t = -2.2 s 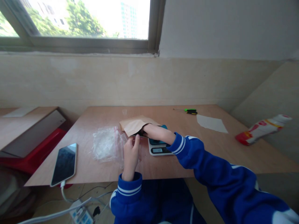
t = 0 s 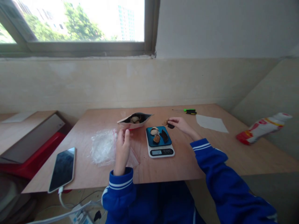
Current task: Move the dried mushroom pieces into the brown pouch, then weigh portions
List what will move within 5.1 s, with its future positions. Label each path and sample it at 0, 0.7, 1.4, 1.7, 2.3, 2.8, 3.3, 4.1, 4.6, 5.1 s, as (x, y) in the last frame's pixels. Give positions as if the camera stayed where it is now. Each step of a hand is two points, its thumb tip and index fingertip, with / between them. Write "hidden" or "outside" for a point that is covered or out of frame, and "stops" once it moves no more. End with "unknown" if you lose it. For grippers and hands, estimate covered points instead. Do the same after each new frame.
clear zip bag with red seal: (127, 156) (127, 156) (127, 156) (127, 156) (127, 156) (127, 156) (127, 156) (126, 150) stops
dark dried mushroom piece: (170, 124) (170, 127) (156, 124) (155, 124) (157, 124) (158, 119) (163, 128) stops
left hand: (127, 130)/(129, 126) (128, 133)/(124, 124) (129, 138)/(126, 131) (128, 141)/(127, 135) (128, 144)/(128, 138) (124, 146)/(124, 142) (132, 151)/(133, 151) (133, 156)/(133, 161) (132, 156)/(132, 162) (132, 157)/(131, 163)
right hand: (167, 122)/(166, 122) (166, 127)/(162, 121) (159, 125)/(157, 122) (155, 124)/(155, 122) (154, 124)/(155, 124) (157, 120)/(156, 119) (172, 135)/(171, 135) (154, 138)/(152, 135) (143, 141)/(143, 139) (153, 138)/(152, 138)

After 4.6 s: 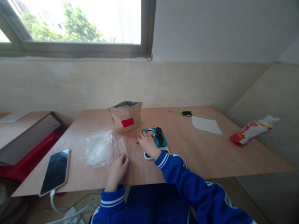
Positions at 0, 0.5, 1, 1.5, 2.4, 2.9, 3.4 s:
clear zip bag with red seal: (122, 151) (121, 151) (128, 145) (135, 151) (133, 142) (138, 143) (138, 144)
left hand: (127, 158)/(127, 163) (127, 158)/(126, 165) (129, 155)/(128, 160) (141, 161)/(140, 168) (124, 145)/(126, 149) (131, 145)/(134, 144) (133, 147)/(136, 147)
right hand: (139, 142)/(139, 141) (148, 140)/(148, 139) (134, 155)/(132, 150) (139, 153)/(137, 161) (152, 144)/(149, 136) (157, 141)/(152, 141) (157, 135)/(154, 133)

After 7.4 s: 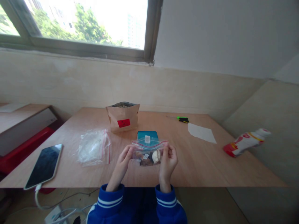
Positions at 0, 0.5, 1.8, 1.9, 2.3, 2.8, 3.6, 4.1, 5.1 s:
clear zip bag with red seal: (148, 154) (143, 155) (145, 158) (145, 158) (147, 159) (145, 161) (144, 164) stops
handful of dark and pale dried mushroom pieces: (150, 157) (145, 158) (146, 162) (147, 162) (148, 161) (146, 164) (145, 168) stops
left hand: (132, 147)/(138, 150) (125, 144)/(126, 146) (126, 147)/(126, 148) (127, 147)/(127, 148) (132, 150)/(131, 150) (135, 154)/(134, 153) (139, 155)/(138, 155) (141, 156)/(141, 157) (134, 155)/(134, 155)
right hand: (166, 143)/(163, 147) (162, 144)/(161, 144) (160, 148)/(159, 149) (161, 148)/(161, 149) (159, 149)/(162, 141) (151, 151)/(150, 153) (149, 152)/(147, 159) (145, 154)/(145, 157) (149, 154)/(147, 160)

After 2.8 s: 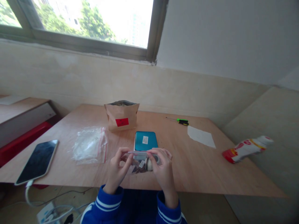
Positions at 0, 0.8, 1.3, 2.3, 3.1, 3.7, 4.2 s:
clear zip bag with red seal: (141, 163) (140, 166) (140, 167) (138, 167) (139, 163) (138, 162) (134, 163)
handful of dark and pale dried mushroom pieces: (142, 166) (141, 170) (140, 172) (139, 170) (140, 165) (139, 164) (136, 165)
left hand: (131, 155)/(130, 153) (135, 156)/(134, 156) (137, 157)/(137, 158) (130, 155)/(130, 156) (136, 158)/(138, 157) (137, 157)/(139, 159) (132, 156)/(132, 157)
right hand: (148, 153)/(147, 154) (146, 153)/(143, 160) (142, 155)/(141, 158) (145, 156)/(143, 162) (141, 155)/(140, 156) (145, 154)/(141, 159) (142, 154)/(140, 160)

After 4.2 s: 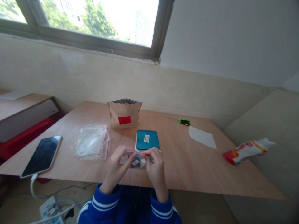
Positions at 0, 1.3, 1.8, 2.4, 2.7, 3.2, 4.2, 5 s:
brown paper pouch with red label: (125, 114) (125, 114) (125, 114) (125, 114) (125, 114) (125, 114) (125, 114) (123, 122)
clear zip bag with red seal: (136, 160) (138, 160) (138, 160) (140, 161) (138, 162) (133, 151) (171, 138) (172, 139)
handful of dark and pale dried mushroom pieces: (138, 162) (138, 162) (140, 164) (142, 166) (142, 166) (141, 155) (171, 139) (172, 140)
left hand: (134, 154)/(134, 155) (131, 152)/(130, 153) (124, 148)/(128, 151) (121, 148)/(123, 155) (118, 147)/(120, 154) (114, 145)/(118, 144) (107, 146)/(113, 147) (111, 145)/(109, 138)
right hand: (144, 152)/(142, 158) (145, 153)/(143, 155) (150, 154)/(147, 158) (158, 155)/(152, 157) (157, 157)/(152, 145) (145, 157)/(147, 150) (179, 133)/(182, 131) (137, 128)/(132, 128)

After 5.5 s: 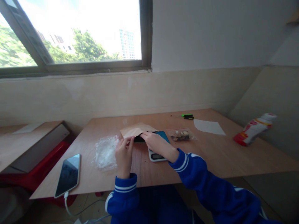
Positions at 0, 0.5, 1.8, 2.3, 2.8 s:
right hand: (146, 140)/(139, 138) (141, 138)/(136, 135) (162, 137)/(160, 135) (140, 141)/(137, 141) unknown

